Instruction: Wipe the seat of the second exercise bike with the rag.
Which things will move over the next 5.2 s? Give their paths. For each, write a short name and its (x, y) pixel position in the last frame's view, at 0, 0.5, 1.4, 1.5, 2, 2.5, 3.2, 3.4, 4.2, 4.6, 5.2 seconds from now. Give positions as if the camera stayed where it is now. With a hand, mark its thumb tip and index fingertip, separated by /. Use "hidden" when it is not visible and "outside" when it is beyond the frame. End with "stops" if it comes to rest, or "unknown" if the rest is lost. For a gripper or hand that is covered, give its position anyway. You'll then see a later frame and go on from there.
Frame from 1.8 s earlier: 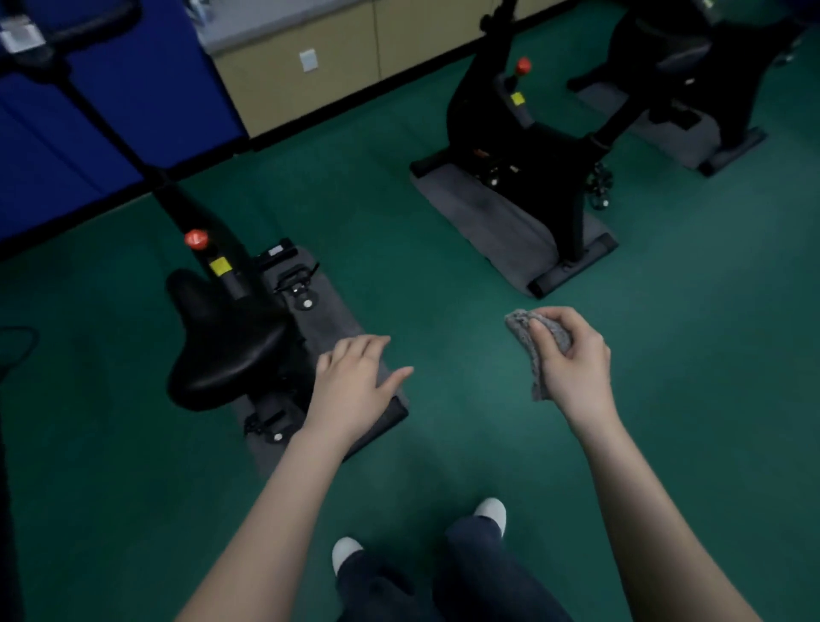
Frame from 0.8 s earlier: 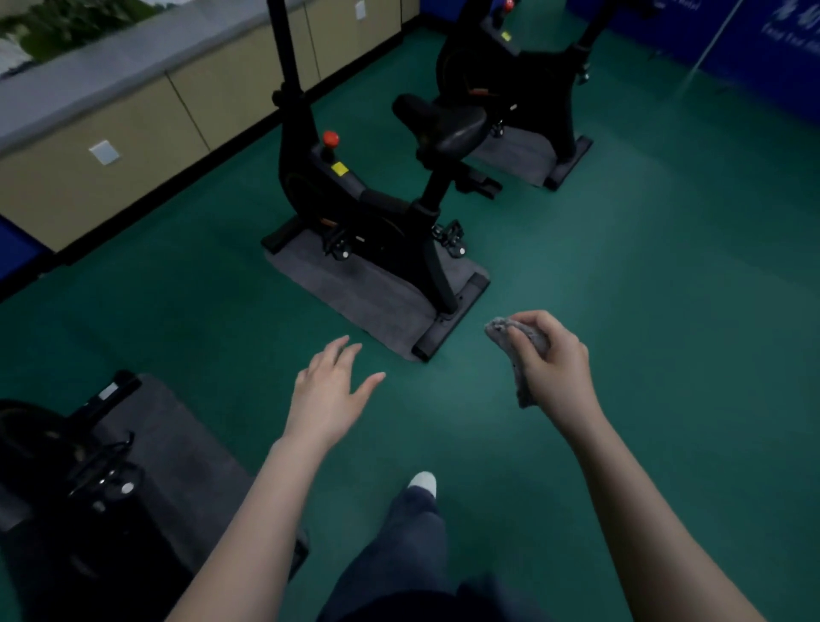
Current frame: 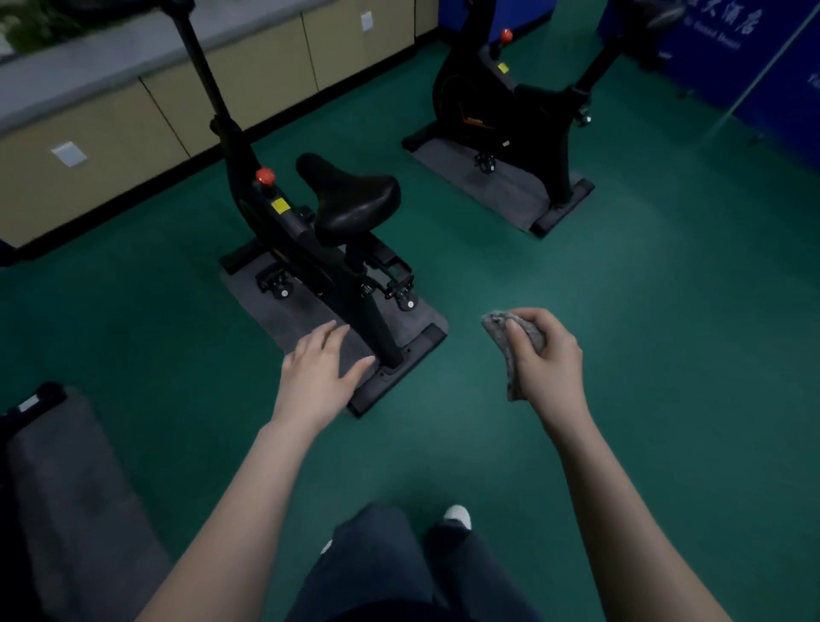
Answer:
gray rag: (510, 340) (483, 245) (382, 158) (373, 160) (319, 215) (310, 214) (308, 185) (289, 165) (330, 167) (311, 156) (365, 170)
left hand: (370, 354)/(344, 320) (369, 289)/(339, 270) (355, 224)/(314, 225) (356, 224)/(316, 226) (356, 221)/(318, 234) (356, 219)/(315, 230) (325, 203)/(319, 201) (323, 200)/(318, 199) (321, 197)/(319, 200) (322, 199)/(320, 199) (324, 204)/(322, 198)
right hand: (507, 321)/(504, 322) (477, 235)/(474, 232) (377, 158)/(372, 159) (369, 159)/(363, 160) (322, 216)/(314, 220) (307, 214)/(307, 221) (318, 186)/(311, 189) (294, 166)/(290, 171) (341, 172)/(323, 163) (308, 152)/(300, 156) (362, 174)/(349, 172)

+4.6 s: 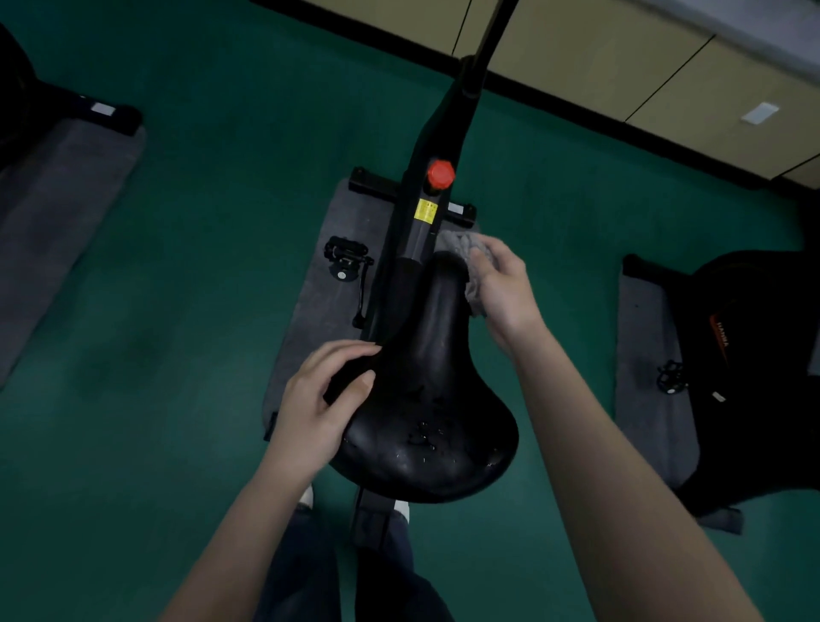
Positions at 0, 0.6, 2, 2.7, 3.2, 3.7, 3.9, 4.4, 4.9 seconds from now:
gray rag: (471, 259) (498, 380) (514, 447) (501, 492) (503, 480) (396, 433) (385, 453) (348, 432) (316, 382)
left hand: (373, 370)/(384, 351) (372, 376)/(386, 357) (348, 464)/(333, 375) (365, 493)/(328, 378) (360, 498)/(328, 376) (366, 485)/(315, 376) (369, 479)/(317, 383) (375, 498)/(323, 410) (375, 496)/(319, 414)
right hand: (472, 252)/(460, 241) (490, 375)/(476, 356) (508, 456)/(517, 425) (489, 500)/(528, 486) (498, 484)/(526, 470) (393, 464)/(397, 438) (385, 484)/(383, 456) (370, 453)/(338, 427) (310, 384)/(293, 377)

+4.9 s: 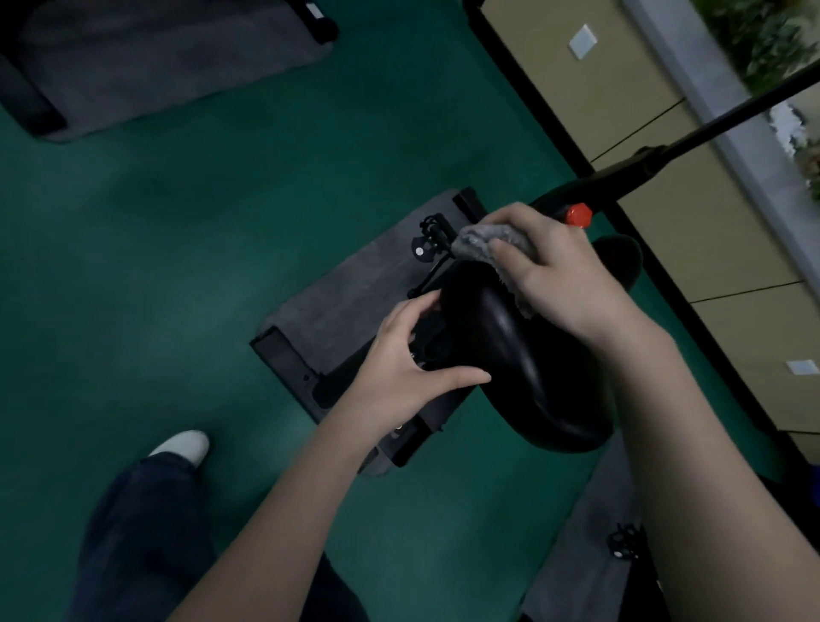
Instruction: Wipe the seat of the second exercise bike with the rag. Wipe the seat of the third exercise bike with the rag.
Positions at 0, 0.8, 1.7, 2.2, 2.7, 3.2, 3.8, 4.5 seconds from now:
gray rag: (493, 249) (605, 342) outside outside hidden outside outside outside
left hand: (491, 377)/(453, 288) (484, 374)/(447, 290) (509, 444)/(523, 332) outside outside outside outside outside
right hand: (489, 245)/(473, 232) (603, 366)/(604, 335) outside outside unknown

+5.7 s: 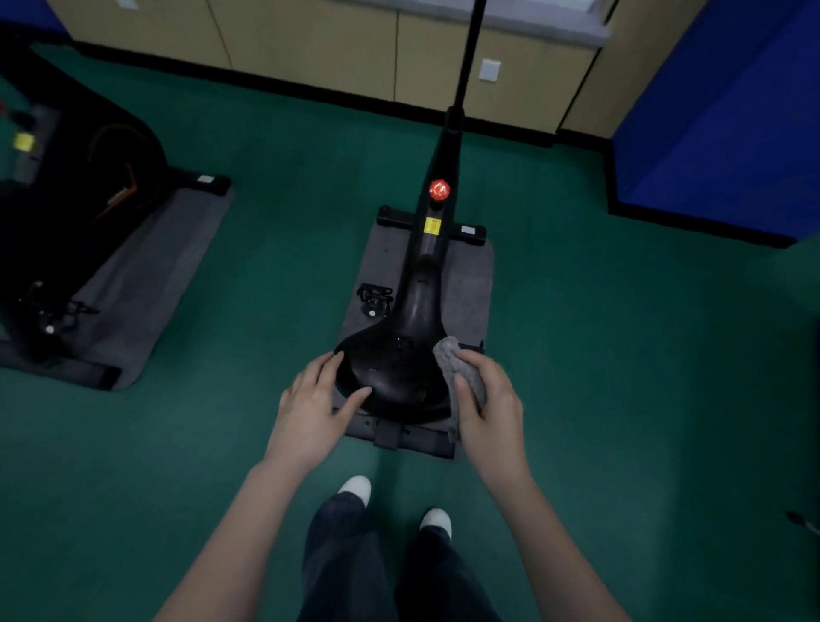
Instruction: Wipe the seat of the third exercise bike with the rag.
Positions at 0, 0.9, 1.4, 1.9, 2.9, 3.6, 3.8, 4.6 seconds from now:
gray rag: (459, 371) (376, 305) (395, 256) (415, 265) (417, 313) (431, 350) (458, 331) (466, 340)
left hand: (365, 386)/(339, 347) (371, 366)/(348, 337) (378, 332)/(376, 317) (380, 332)/(379, 321) (381, 337)/(379, 324) stops
right hand: (459, 378)/(451, 354) (398, 319)/(378, 310) (415, 272)/(396, 260) (422, 282)/(411, 264) (424, 331)/(411, 309) (439, 365)/(430, 346) (459, 333)/(455, 318) (463, 341)/(457, 331)

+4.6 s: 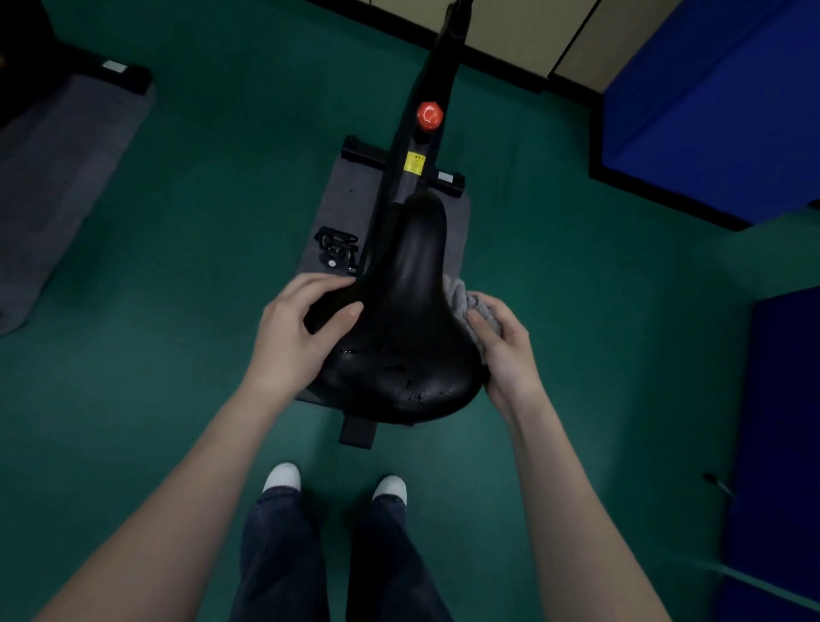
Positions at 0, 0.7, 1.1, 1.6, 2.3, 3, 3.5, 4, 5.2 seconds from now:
gray rag: (470, 312) (496, 373) (470, 408) (475, 414) (381, 358) (354, 331) (293, 347) (276, 375) (376, 316)
left hand: (359, 307)/(357, 285) (359, 302)/(357, 286) (331, 334)/(328, 280) (340, 419)/(298, 295) (335, 414)/(295, 309) (350, 410)/(291, 334) (380, 414)/(308, 374) (393, 398)/(331, 375) (347, 413)/(302, 373)
right hand: (466, 313)/(459, 300) (496, 390)/(505, 369) (460, 421)/(491, 403) (465, 421)/(494, 413) (389, 388)/(387, 359) (372, 348)/(349, 324) (313, 346)/(287, 345) (276, 369)/(262, 376) (393, 333)/(379, 309)

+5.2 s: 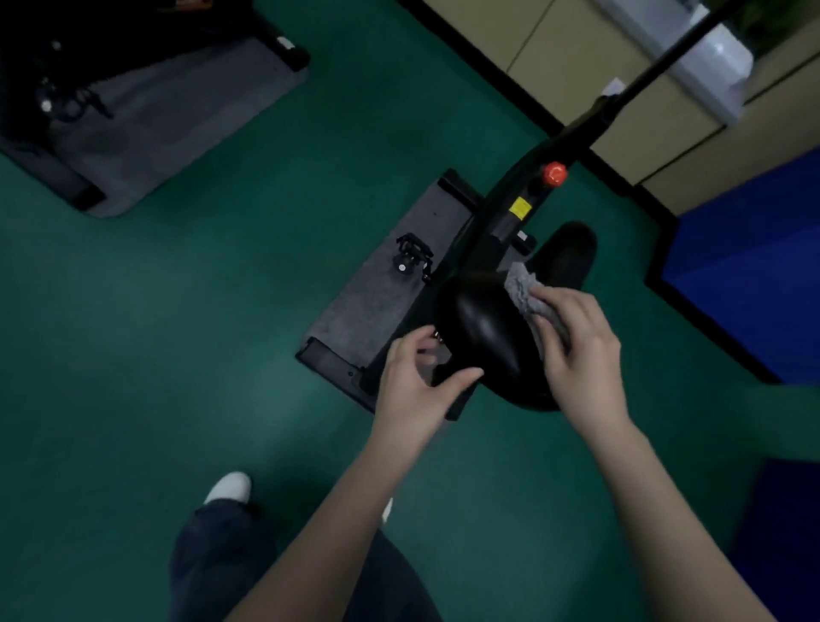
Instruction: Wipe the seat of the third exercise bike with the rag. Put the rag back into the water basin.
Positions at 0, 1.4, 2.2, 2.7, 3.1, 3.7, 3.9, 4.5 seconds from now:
gray rag: (532, 300) outside outside outside outside outside outside outside
left hand: (479, 371)/(440, 326) outside outside outside outside outside outside outside
right hand: (542, 320)/(536, 296) outside outside outside outside outside outside outside

